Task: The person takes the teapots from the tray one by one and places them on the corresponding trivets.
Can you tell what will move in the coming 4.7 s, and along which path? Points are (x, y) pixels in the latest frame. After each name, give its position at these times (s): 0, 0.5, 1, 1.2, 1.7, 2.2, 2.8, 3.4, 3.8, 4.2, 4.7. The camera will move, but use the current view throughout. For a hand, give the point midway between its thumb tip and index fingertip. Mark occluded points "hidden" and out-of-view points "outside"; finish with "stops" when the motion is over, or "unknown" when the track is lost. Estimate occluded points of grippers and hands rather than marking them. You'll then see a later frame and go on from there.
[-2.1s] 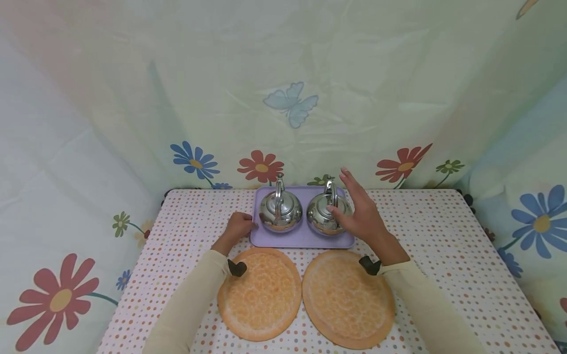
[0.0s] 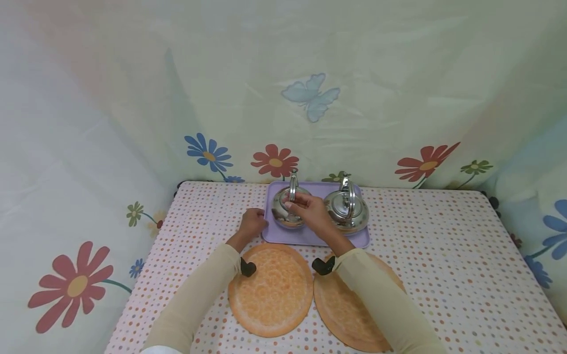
shiny steel teapot: (291, 208) (292, 208) (292, 211) (291, 214) (286, 223) (282, 242) (277, 254) (276, 270) (273, 275) (270, 284) (269, 285)
right hand: (298, 200) (298, 200) (299, 205) (298, 210) (294, 225) (288, 243) (284, 260) (284, 278) (279, 287) (275, 303) (273, 301)

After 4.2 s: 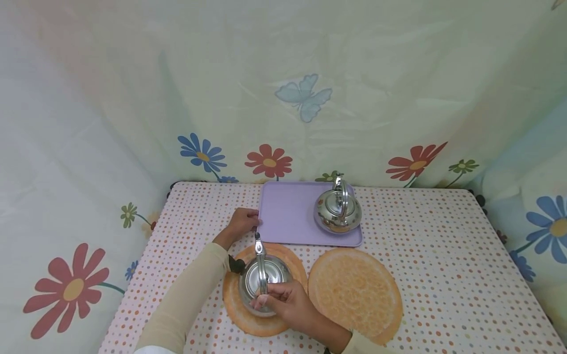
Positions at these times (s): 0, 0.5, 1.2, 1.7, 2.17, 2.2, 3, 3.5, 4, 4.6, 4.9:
right hand: (270, 301) (268, 300) (266, 299) (283, 290) (305, 267) (306, 266) (355, 222) (363, 217) (367, 212) (360, 206) (354, 202)

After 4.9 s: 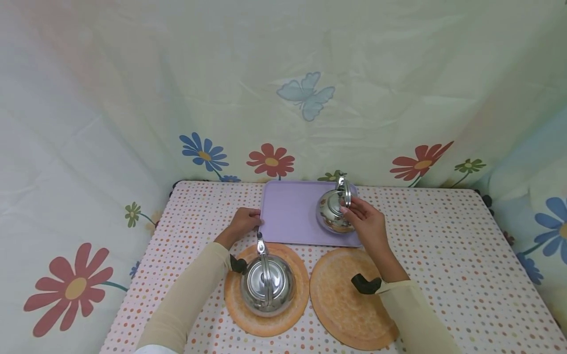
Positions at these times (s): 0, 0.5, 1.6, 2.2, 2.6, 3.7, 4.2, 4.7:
shiny steel teapot: (339, 209) (338, 211) (345, 218) (347, 227) (350, 233) (356, 271) (358, 280) (357, 285)
right hand: (358, 202) (353, 200) (360, 208) (364, 223) (369, 232) (375, 276) (375, 284) (374, 289)

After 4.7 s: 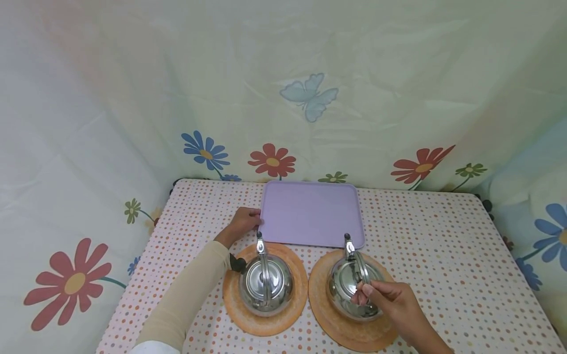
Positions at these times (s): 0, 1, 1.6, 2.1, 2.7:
right hand: (373, 291) (370, 303) (372, 310) (371, 305) (372, 303)

